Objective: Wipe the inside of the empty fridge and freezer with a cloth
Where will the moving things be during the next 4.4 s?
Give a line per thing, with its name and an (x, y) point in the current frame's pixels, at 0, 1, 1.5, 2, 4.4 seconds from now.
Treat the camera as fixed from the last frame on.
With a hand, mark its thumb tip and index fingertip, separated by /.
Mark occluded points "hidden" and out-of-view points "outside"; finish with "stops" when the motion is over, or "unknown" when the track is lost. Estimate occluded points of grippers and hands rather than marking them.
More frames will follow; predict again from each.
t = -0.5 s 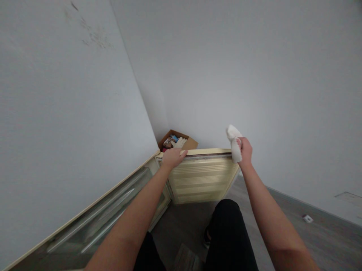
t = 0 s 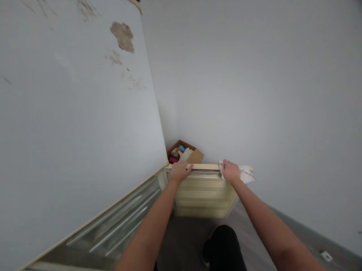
white cloth: (238, 172) (219, 200) (214, 216) (215, 218) outside
small white freezer door with ribbed cream lining: (205, 192) (209, 220) (205, 226) (206, 228) (159, 261)
left hand: (192, 166)/(188, 167) (192, 187)/(182, 173) outside outside outside
right hand: (222, 165)/(225, 166) (217, 205)/(220, 190) (211, 221)/(211, 200) (211, 219)/(211, 198) outside/(144, 264)

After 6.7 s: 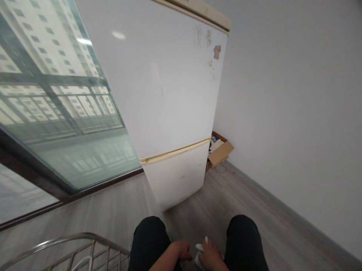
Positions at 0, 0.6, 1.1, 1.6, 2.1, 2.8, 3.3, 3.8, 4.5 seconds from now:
left hand: (191, 263)/(189, 255) (194, 259)/(193, 251) (191, 262)/(190, 255) (188, 261)/(188, 257) (189, 262)/(188, 255) (190, 263)/(189, 256) (193, 265)/(191, 256) (196, 246)/(194, 239) (145, 144)/(132, 142)

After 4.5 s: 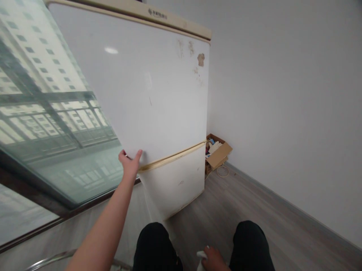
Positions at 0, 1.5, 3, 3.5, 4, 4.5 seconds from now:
white cloth: (201, 259) hidden (277, 202) (250, 236) (243, 227) (241, 226)
large white fridge door with stains and shelves: (152, 93) (171, 96) (262, 99) stops
left hand: (139, 153)/(126, 152) (172, 213)/(170, 204) (144, 177)/(140, 180) (141, 166)/(136, 170) (138, 168)/(138, 172) (139, 168)/(138, 173)

